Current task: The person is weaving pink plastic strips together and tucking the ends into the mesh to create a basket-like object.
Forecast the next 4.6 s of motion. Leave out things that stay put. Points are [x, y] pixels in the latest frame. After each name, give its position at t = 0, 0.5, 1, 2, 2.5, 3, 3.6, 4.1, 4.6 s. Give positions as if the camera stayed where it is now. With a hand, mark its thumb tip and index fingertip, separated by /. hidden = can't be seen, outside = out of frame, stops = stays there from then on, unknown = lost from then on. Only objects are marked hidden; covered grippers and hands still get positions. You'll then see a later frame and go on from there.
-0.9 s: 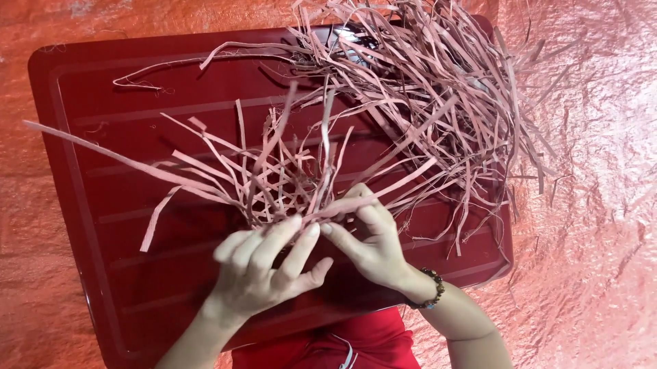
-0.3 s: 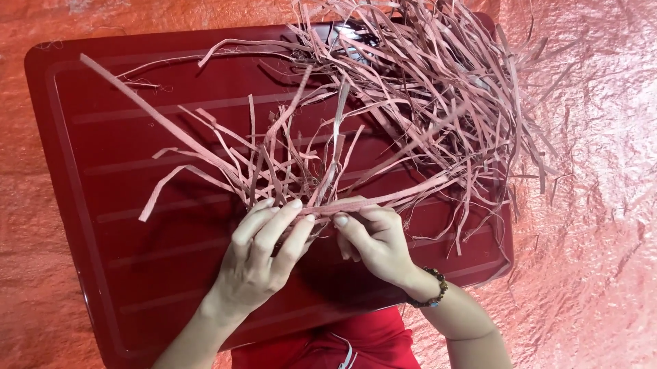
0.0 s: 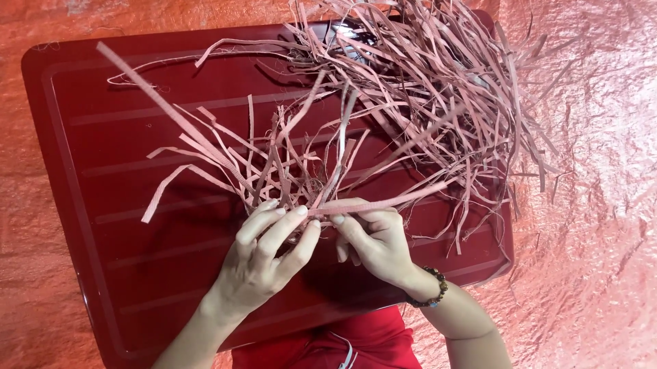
pink woven strip basket: [286, 192] [288, 193] [288, 193] [281, 195] [279, 200] [282, 197] [291, 201] [289, 206] [284, 204]
left hand: [300, 214]/[316, 221] [300, 219]/[314, 228] [307, 220]/[316, 221] [324, 237]/[302, 218] [307, 239]/[291, 216] [298, 239]/[298, 216] [309, 243]/[309, 235] [317, 245]/[322, 242] [294, 238]/[295, 238]
right hand: [338, 215]/[322, 208] [333, 225]/[331, 216] [340, 219]/[342, 220] [327, 220]/[312, 218] [321, 235]/[306, 226] [317, 237]/[300, 227] [314, 247]/[310, 238] [320, 245]/[333, 258] [323, 250]/[314, 228]

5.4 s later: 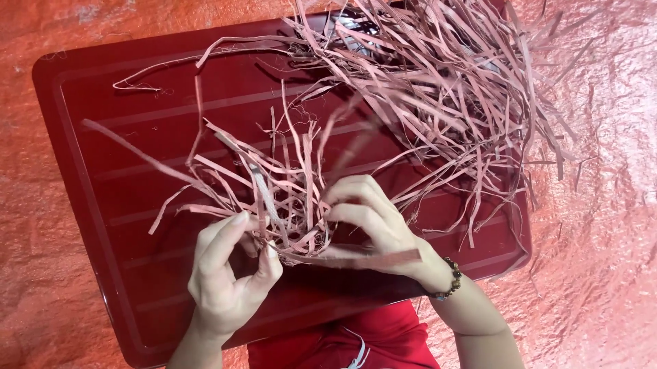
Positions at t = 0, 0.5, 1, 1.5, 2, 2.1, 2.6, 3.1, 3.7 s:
pink woven strip basket: [291, 212] [298, 188] [296, 192] [296, 193] [299, 191] [301, 191] [306, 190] stops
left hand: [270, 244]/[240, 222] [321, 238]/[309, 213] [303, 220]/[310, 221] [303, 223]/[310, 223] [324, 231]/[324, 226] [323, 235]/[331, 227] [320, 234]/[337, 225] [327, 235]/[335, 234] [328, 238]/[341, 236]
right hand: [318, 251]/[325, 216] [327, 232]/[338, 206] [330, 237]/[332, 210] [329, 236]/[332, 212] [343, 229]/[348, 198] [345, 223]/[350, 199] [353, 206]/[347, 204] [358, 219]/[344, 215] [355, 223]/[346, 211]

